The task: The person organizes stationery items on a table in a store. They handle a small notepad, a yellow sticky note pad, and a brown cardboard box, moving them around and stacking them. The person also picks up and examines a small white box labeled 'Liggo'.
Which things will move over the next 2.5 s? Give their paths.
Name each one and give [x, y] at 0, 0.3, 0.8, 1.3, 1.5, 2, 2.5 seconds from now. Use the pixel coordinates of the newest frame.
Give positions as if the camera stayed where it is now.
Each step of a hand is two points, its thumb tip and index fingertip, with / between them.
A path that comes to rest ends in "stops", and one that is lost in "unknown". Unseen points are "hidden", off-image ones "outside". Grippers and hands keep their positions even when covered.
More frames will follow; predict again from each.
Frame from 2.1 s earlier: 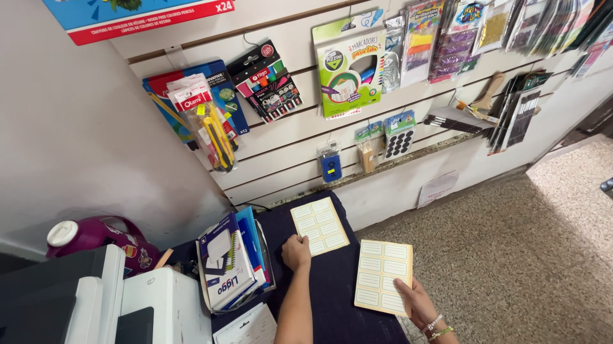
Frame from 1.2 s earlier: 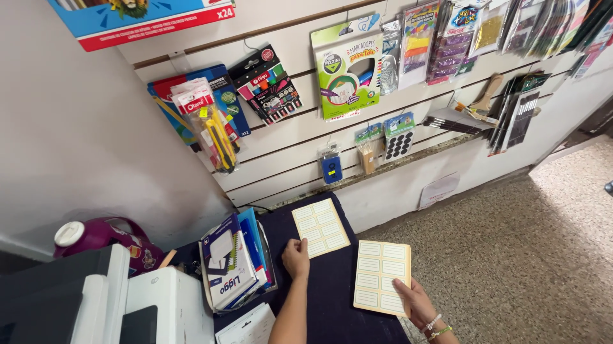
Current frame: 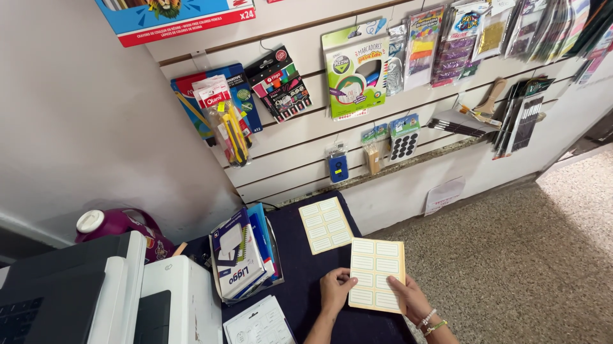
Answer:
stack of yellow-edged label sheets: [376, 275] [380, 277] [383, 278] [387, 277] stops
sheet of white labels: hidden [372, 271] [335, 234] [323, 226] stops
left hand: [357, 279]/[355, 273] [353, 275]/[351, 275] [320, 242]/[319, 243] [311, 233]/[309, 237] [311, 233]/[309, 236] [312, 233]/[310, 243] [312, 235]/[309, 245]
right hand: [387, 278]/[384, 270] [391, 275]/[386, 270] [397, 276]/[390, 273] [401, 277]/[395, 273] stops

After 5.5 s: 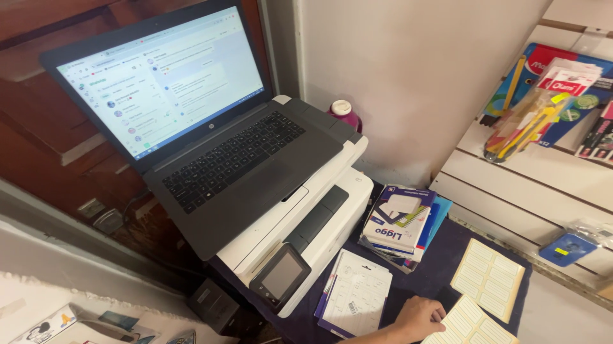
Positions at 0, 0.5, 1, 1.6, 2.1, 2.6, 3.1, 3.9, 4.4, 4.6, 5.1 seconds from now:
sheet of white labels: [472, 329] [485, 338] outside [532, 313] [518, 285] [514, 283] [518, 289] stops
sheet of white labels: hidden hidden hidden hidden hidden hidden hidden hidden hidden outside [483, 324]
left hand: [446, 330]/[443, 320] [459, 334]/[459, 325] outside [486, 292]/[484, 289] [480, 271]/[476, 271] [473, 268]/[468, 267] [479, 278]/[477, 274] outside outside outside [471, 307]/[469, 303]

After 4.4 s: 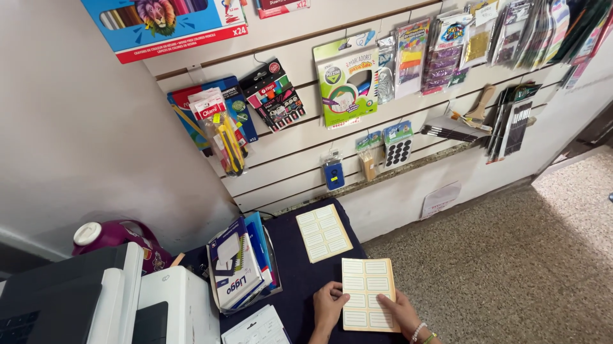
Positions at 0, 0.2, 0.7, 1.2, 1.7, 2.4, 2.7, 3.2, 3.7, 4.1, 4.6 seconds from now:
stack of yellow-edged label sheets: [369, 294] [368, 294] [369, 299] [367, 295] [365, 294] [365, 294] [365, 291] [361, 283] [358, 283] [361, 288] [362, 289]
sheet of white labels: hidden [363, 292] [337, 259] [312, 225] [315, 223] [315, 223] [323, 224] stops
left hand: [349, 294]/[346, 287] [347, 293]/[344, 290] [322, 262]/[320, 261] [302, 232]/[300, 235] [305, 232]/[303, 235] [305, 233]/[300, 242] [315, 245]/[315, 249] [343, 281]/[346, 272] [341, 284]/[340, 272] [341, 289]/[342, 275] [341, 289]/[339, 286]

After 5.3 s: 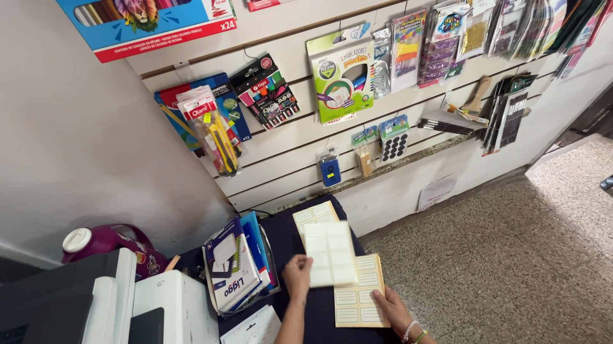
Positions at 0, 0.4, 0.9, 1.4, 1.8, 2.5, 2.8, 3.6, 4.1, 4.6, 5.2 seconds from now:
sheet of white labels: [330, 254] [314, 230] [316, 233] [314, 234] [315, 234] [316, 230] [316, 230] [316, 230] [316, 230] [316, 230] hidden
sheet of white labels: hidden hidden hidden hidden hidden hidden hidden [358, 288] [357, 287] [338, 262] [310, 224]
left hand: [311, 257]/[310, 257] [301, 236]/[298, 239] [303, 239]/[300, 243] [301, 242]/[297, 247] [301, 240]/[297, 247] [328, 278]/[330, 276] [338, 290]/[336, 285] [341, 294]/[337, 288] [340, 292]/[337, 287] [319, 265]/[318, 266] [298, 231]/[297, 233]

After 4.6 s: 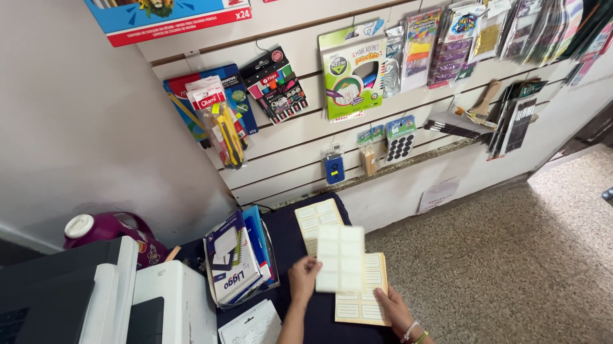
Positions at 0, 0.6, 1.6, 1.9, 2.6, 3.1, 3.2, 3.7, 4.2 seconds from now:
sheet of white labels: [340, 259] [314, 221] [320, 227] stops
left hand: [321, 262]/[320, 262] [301, 226]/[299, 229] [304, 232]/[302, 237] [303, 233]/[301, 238] [327, 277]/[328, 275] [337, 287]/[336, 283] [339, 288]/[336, 285] stops

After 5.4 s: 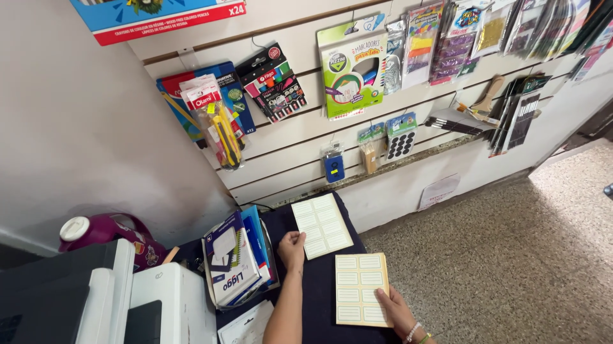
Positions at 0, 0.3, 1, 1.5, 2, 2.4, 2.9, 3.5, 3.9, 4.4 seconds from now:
left hand: [304, 231]/[302, 233] [306, 228]/[303, 230] [306, 232]/[301, 232] [302, 236]/[299, 242] [312, 276]/[310, 279] [335, 295]/[334, 291] [341, 299]/[336, 296] stops

